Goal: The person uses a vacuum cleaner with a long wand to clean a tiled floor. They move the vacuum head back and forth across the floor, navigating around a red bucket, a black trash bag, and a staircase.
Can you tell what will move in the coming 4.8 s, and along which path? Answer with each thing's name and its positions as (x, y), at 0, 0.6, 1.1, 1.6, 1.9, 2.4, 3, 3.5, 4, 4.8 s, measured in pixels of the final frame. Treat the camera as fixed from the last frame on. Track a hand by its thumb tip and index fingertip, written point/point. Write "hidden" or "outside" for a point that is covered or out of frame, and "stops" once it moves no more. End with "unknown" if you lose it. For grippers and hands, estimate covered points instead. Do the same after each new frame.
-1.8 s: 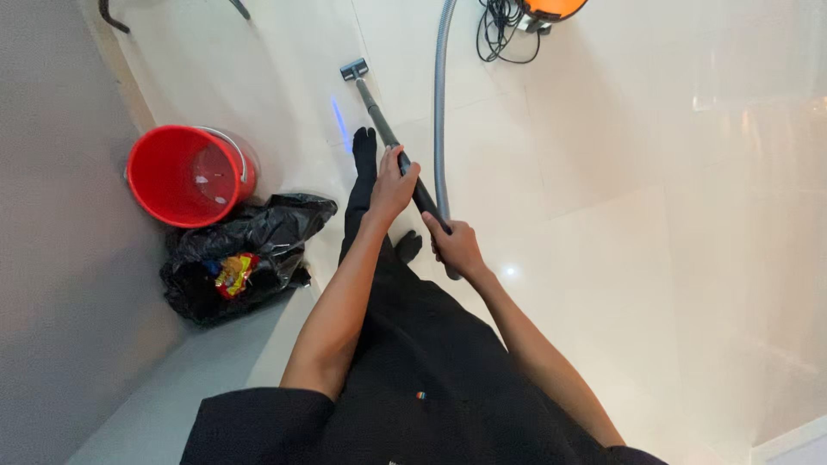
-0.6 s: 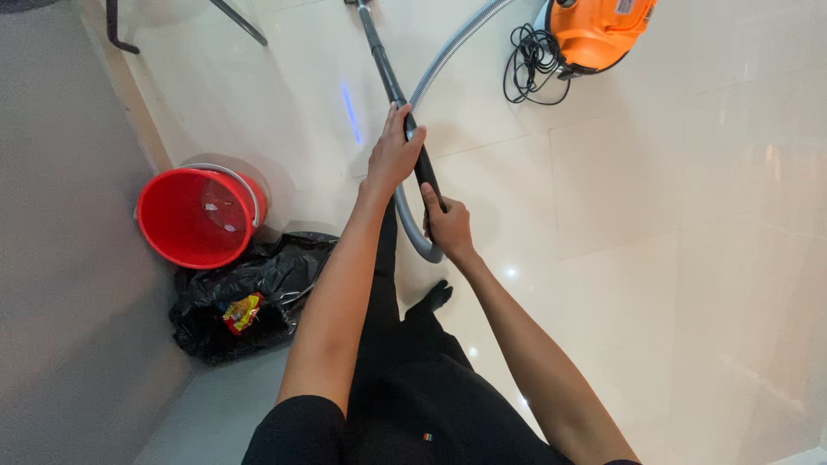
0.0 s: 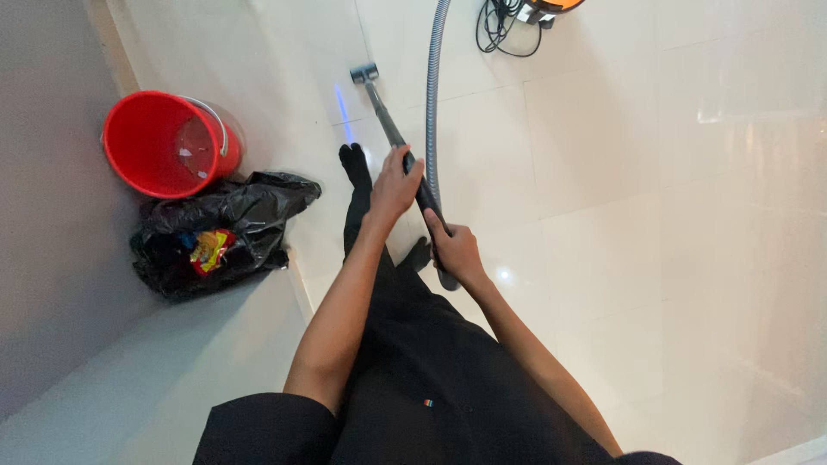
black vacuum wand with grey hose: (402, 152) (408, 171) (362, 31) outside (366, 56) (413, 227) (401, 209) (348, 67) (330, 57) (383, 274)
left hand: (420, 160)/(405, 144) (428, 188)/(413, 170) (385, 60)/(374, 47) (368, 16)/(357, 5) (388, 78)/(377, 65) (433, 233)/(420, 215) (419, 221)/(406, 205) (365, 86)/(358, 75) (346, 75)/(341, 66) (399, 276)/(387, 258)
right hand: (428, 212)/(434, 250) (438, 241)/(441, 274) (389, 109)/(396, 150) (371, 63)/(377, 108) (394, 127)/(400, 167) (446, 290)/(449, 324) (429, 277)/(429, 309) (373, 140)/(378, 180) (357, 130)/(364, 172) (410, 335)/(417, 366)

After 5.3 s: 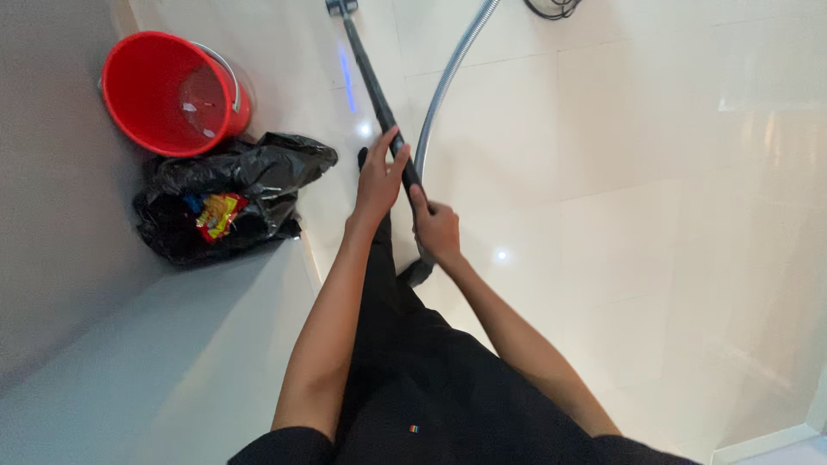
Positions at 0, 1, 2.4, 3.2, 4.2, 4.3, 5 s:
black vacuum wand with grey hose: (388, 124) (391, 92) outside (402, 191) (282, 126) (291, 138) (365, 223)
left hand: (406, 144)/(395, 124) (420, 113)/(402, 93) outside (428, 203)/(420, 187) (308, 129)/(299, 121) (317, 141)/(309, 133) (391, 233)/(381, 219)
right hand: (413, 188)/(414, 227) (433, 155)/(430, 199) (382, 44)/(390, 98) (453, 240)/(461, 279) (343, 158)/(376, 192) (350, 169)/(385, 204) (419, 269)/(449, 295)

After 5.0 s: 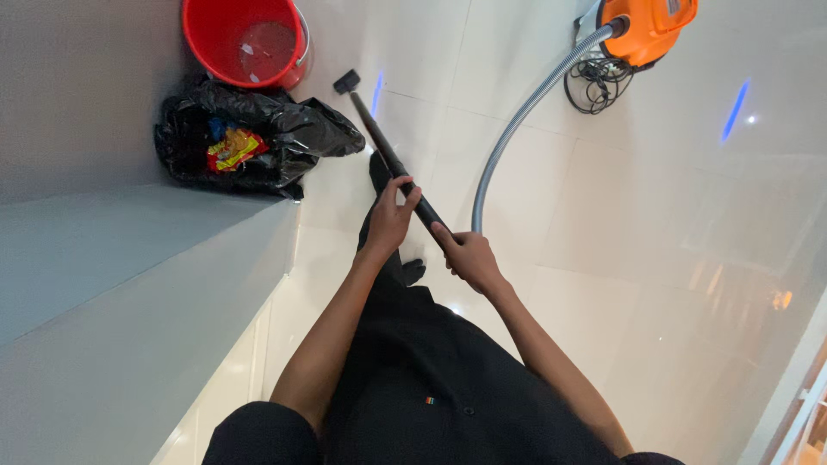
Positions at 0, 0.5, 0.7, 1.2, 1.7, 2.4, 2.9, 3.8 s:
black vacuum wand with grey hose: (399, 173) (399, 137) (367, 64) (387, 68) (429, 206) (391, 69) (382, 10) (413, 168)
left hand: (418, 190)/(409, 180) (415, 153)/(408, 145) (382, 75)/(376, 71) (403, 82)/(397, 78) (443, 218)/(436, 207) (410, 84)/(401, 76) (403, 25)/(388, 19) (426, 185)/(421, 173)
right hand: (432, 228)/(447, 264) (432, 207)/(440, 219) (399, 132)/(407, 150) (420, 131)/(425, 160) (456, 270)/(464, 294) (421, 131)/(429, 165) (412, 67)/(415, 111) (435, 230)/(442, 263)

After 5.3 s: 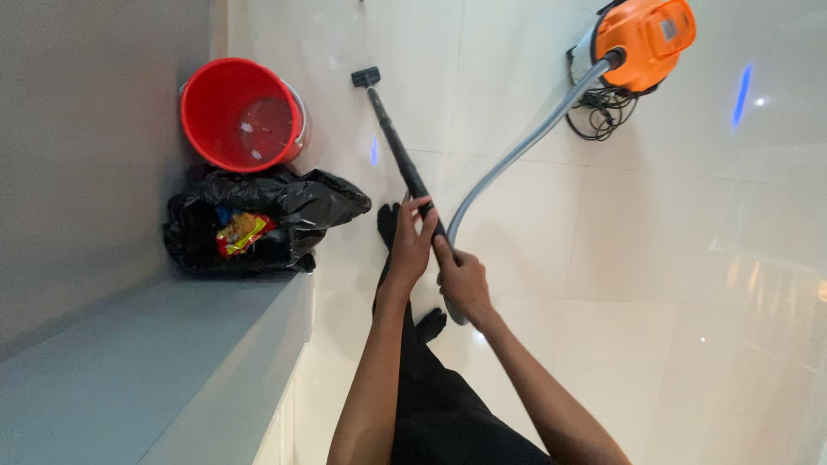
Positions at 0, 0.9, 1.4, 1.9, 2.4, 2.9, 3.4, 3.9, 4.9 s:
black vacuum wand with grey hose: (416, 187) (386, 49) (432, 99) (420, 34) (460, 192) (483, 269) (404, 157) (305, 66) outside
left hand: (434, 212)/(428, 199) (407, 72)/(393, 60) (454, 128)/(433, 106) (437, 58)/(427, 50) (486, 216)/(468, 201) (505, 281)/(482, 263) (437, 173)/(410, 157) (357, 84)/(321, 72) (269, 5)/(254, 0)
right hand: (436, 240)/(434, 272) (409, 93)/(416, 141) (456, 156)/(457, 196) (442, 84)/(439, 134) (496, 240)/(498, 281) (519, 311)/(532, 344) (445, 191)/(471, 227) (351, 80)/(391, 117) outside/(305, 55)

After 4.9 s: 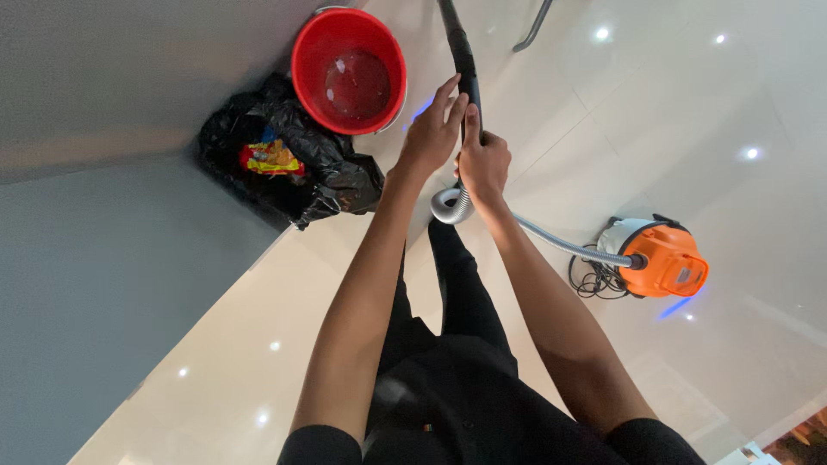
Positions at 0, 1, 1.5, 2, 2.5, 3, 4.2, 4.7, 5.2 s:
black vacuum wand with grey hose: (465, 67) (500, 72) (501, 131) (513, 115) (467, 177) (446, 139) (477, 76) (491, 127) (499, 128)
left hand: (465, 99)/(456, 74) (460, 154)/(473, 155) (505, 171)/(505, 151) (509, 141)/(493, 118) (474, 214)/(455, 174) (455, 172)/(443, 140) (480, 106)/(469, 82) (502, 158)/(491, 138) (490, 170)/(493, 148)
right hand: (471, 107)/(458, 155) (503, 100)/(483, 143) (497, 189)/(475, 225) (516, 146)/(492, 185) (480, 222)/(466, 265) (459, 180)/(452, 224) (481, 116)/(466, 167) (499, 176)/(484, 213) (503, 161)/(481, 198)

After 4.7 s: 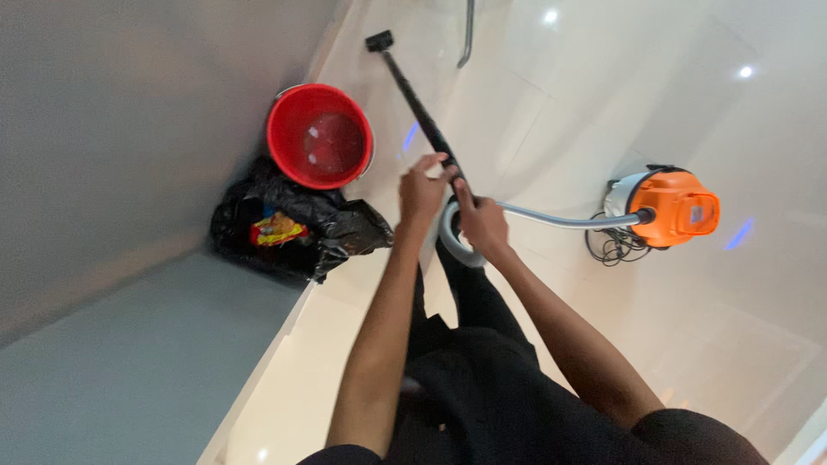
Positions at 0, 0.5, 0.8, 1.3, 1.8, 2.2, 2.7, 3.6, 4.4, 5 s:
black vacuum wand with grey hose: (438, 143) (445, 142) (441, 158) (435, 230) (463, 293) (506, 378) (509, 404) (482, 335) (541, 335) (564, 359)
left hand: (456, 165)/(442, 152) (450, 179)/(448, 159) (448, 202)/(444, 187) (449, 262)/(438, 246) (484, 320)/(471, 292) (522, 401)/(511, 367) (516, 422)/(507, 387) (487, 354)/(473, 327) (550, 378)/(535, 357) (603, 415)/(559, 392)
right hand: (458, 181)/(460, 217) (456, 168)/(453, 205) (454, 181)/(452, 220) (453, 259)/(455, 292) (485, 326)/(485, 344) (525, 410)/(515, 430) (517, 447)/(513, 462) (491, 374)/(496, 392) (550, 360)/(537, 369) (567, 377)/(561, 383)

